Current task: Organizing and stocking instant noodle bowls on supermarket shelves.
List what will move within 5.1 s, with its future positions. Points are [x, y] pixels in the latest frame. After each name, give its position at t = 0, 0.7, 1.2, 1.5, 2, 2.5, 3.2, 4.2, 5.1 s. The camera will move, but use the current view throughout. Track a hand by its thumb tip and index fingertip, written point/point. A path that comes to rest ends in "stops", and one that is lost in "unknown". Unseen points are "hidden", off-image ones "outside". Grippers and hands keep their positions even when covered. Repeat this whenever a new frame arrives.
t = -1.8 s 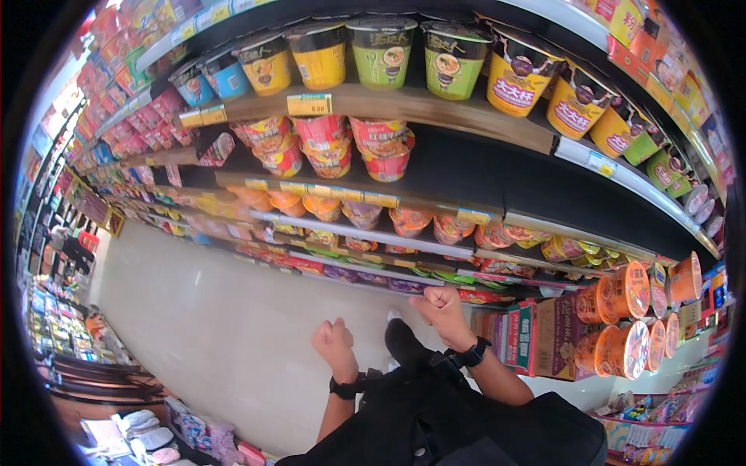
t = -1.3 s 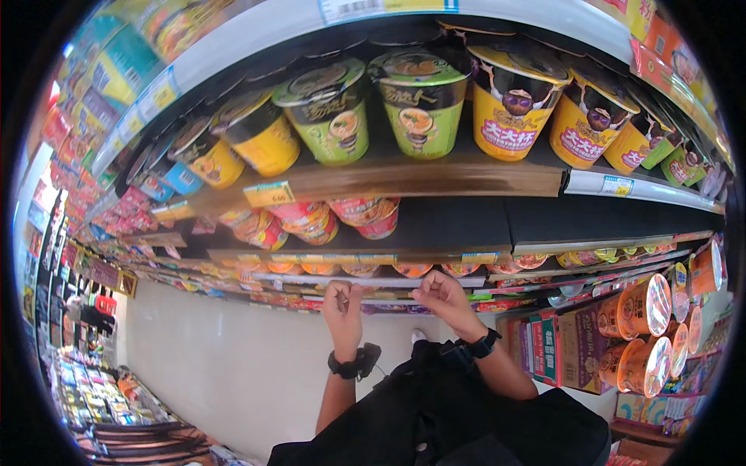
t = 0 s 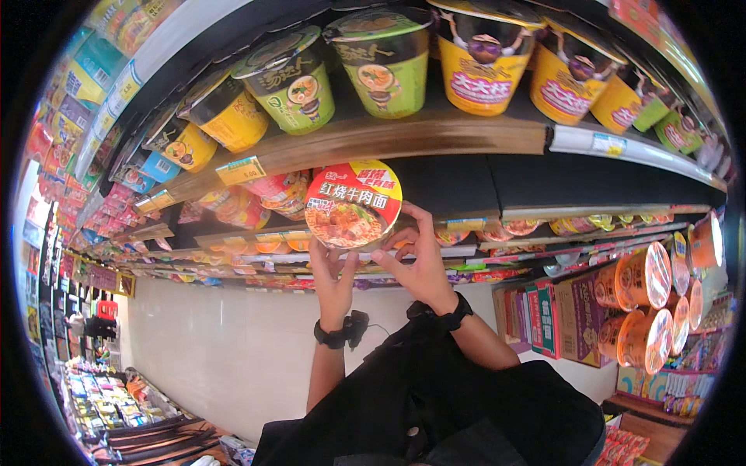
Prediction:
red braised beef noodle bowl: [353, 206] [460, 337] [541, 370] [630, 369] [717, 298] [703, 257] [695, 251] stops
left hand: [354, 254]/[321, 226] [431, 355]/[403, 319] [501, 388]/[482, 341] [581, 388]/[582, 337] [703, 297]/[707, 261] [694, 257]/[685, 228] [691, 258]/[678, 228] [498, 382]/[487, 366] [412, 349]/[414, 328]
right hand: [374, 257]/[402, 205] [445, 379]/[494, 319] [516, 402]/[558, 349] [599, 398]/[635, 352] [712, 315]/[716, 288] [703, 277]/[708, 251] [699, 279]/[704, 253] [551, 428]/[540, 402] [446, 358]/[434, 337]

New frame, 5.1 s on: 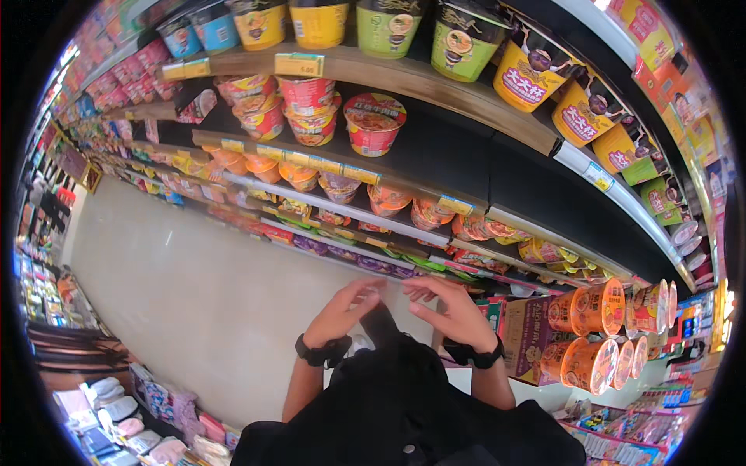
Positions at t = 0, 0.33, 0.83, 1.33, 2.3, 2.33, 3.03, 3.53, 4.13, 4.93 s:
red braised beef noodle bowl: [373, 125] [373, 125] [373, 125] [361, 140] [418, 223] [421, 230] [492, 299] [613, 327] [639, 300] [634, 300]
left hand: [377, 300]/[382, 282] [357, 221]/[354, 205] [355, 161]/[335, 136] [348, 162]/[335, 137] [392, 266]/[379, 208] [396, 272]/[385, 213] [454, 332]/[453, 262] [571, 346]/[576, 280] [609, 302]/[617, 261] [605, 303]/[611, 262]
right hand: [413, 311]/[407, 287] [404, 241]/[400, 219] [385, 166]/[393, 151] [379, 163]/[382, 150] [412, 267]/[449, 232] [415, 273]/[452, 239] [483, 336]/[518, 308] [593, 379]/[622, 347] [641, 346]/[642, 312] [633, 349]/[639, 315]

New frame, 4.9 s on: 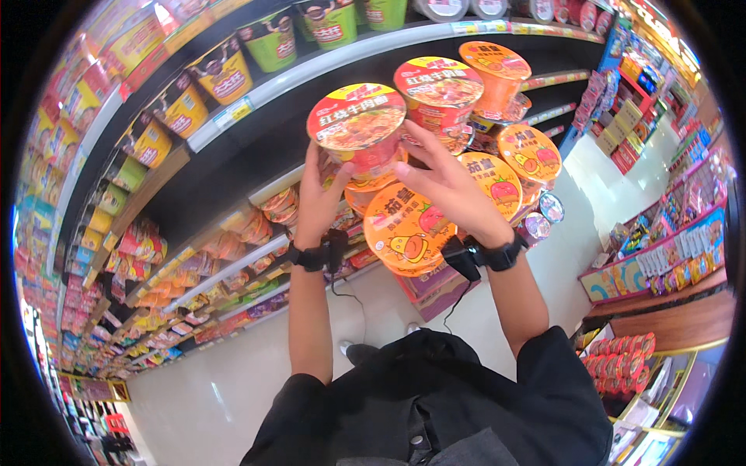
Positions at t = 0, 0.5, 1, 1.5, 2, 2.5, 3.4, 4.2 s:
red braised beef noodle bowl: [133, 241] [133, 241] [133, 241] [133, 241] [133, 241] [135, 247] [145, 259] [185, 278]
left hand: [350, 165]/[322, 131] [280, 247]/[279, 240] [268, 365]/[271, 378] [250, 364]/[254, 369] [192, 315]/[191, 312] [142, 252]/[129, 251] [160, 285]/[145, 278] [210, 314]/[190, 279]
right hand: [398, 171]/[405, 125] [316, 393]/[306, 374] [237, 414]/[251, 408] [207, 412]/[217, 406] [177, 363]/[181, 362] [143, 242]/[146, 229] [163, 276]/[166, 242] [204, 308]/[206, 253]

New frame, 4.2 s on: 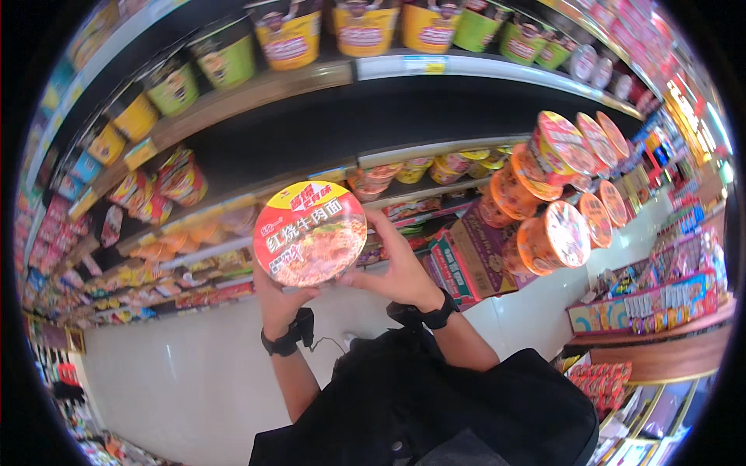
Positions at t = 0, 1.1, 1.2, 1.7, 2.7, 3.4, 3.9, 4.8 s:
red braised beef noodle bowl: [310, 234] [567, 222] [572, 220] [585, 218] [594, 217] stops
left hand: [320, 290]/[272, 237] [536, 274]/[513, 223] [544, 270]/[520, 222] [563, 261]/[537, 214] [521, 265]/[495, 214] [279, 307]/[259, 285] [227, 278]/[213, 263] [192, 207]/[170, 196]
right hand: [340, 282]/[353, 208] [572, 265]/[587, 223] [577, 261]/[587, 220] [587, 257]/[595, 218] [580, 338]/[581, 291] [321, 315]/[303, 292] [256, 258]/[250, 234] [197, 202]/[205, 172]

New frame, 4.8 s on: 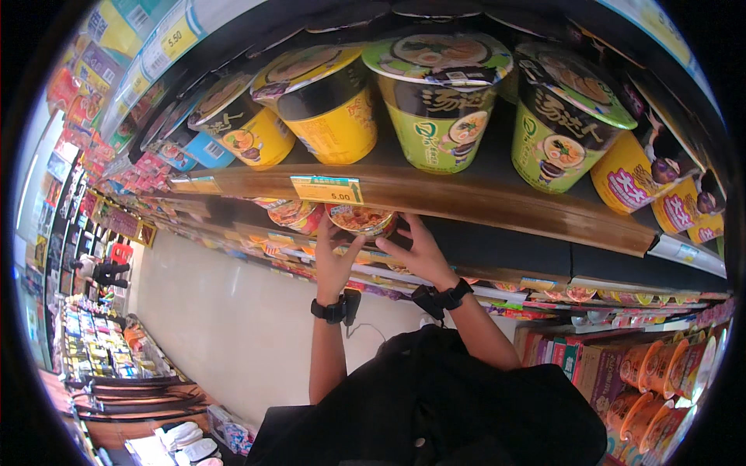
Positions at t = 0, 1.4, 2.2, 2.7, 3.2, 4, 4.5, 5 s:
red braised beef noodle bowl: [362, 218] [531, 450] outside hidden hidden hidden hidden hidden
left hand: [365, 239]/[334, 208] [504, 455]/[521, 405] outside outside/[647, 460] unknown
right hand: [378, 244]/[394, 202] [520, 461]/[544, 438] outside outside unknown

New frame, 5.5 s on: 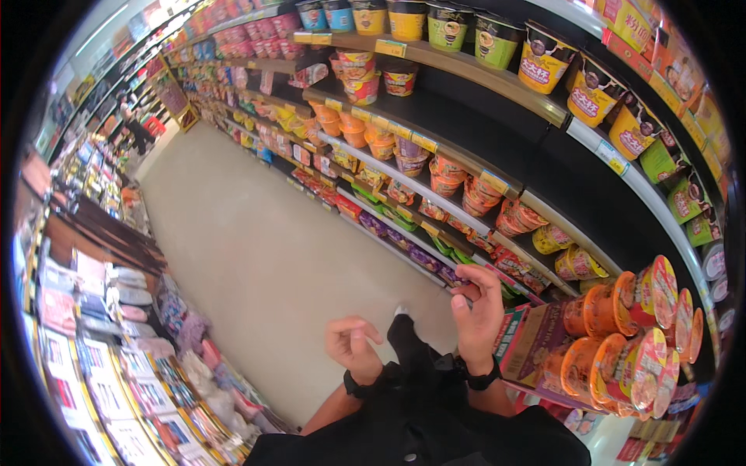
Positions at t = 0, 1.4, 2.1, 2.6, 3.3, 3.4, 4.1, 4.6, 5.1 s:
red braised beef noodle bowl: [400, 79] hidden hidden [465, 123] [404, 404] [400, 437] outside outside [668, 420]
left hand: [359, 324]/[363, 320] [394, 114]/[394, 111] [403, 134]/[403, 136] [436, 140]/[433, 130] [368, 372]/[425, 370] [366, 398]/[427, 403] [477, 464]/[517, 459] outside/[587, 453] [630, 442]/[657, 397]
right hand: [452, 298]/[465, 269] [413, 125]/[420, 123] [431, 134]/[437, 135] [465, 155]/[487, 160] [354, 388]/[401, 427] [359, 407]/[395, 448] outside outside [633, 433]/[648, 426]

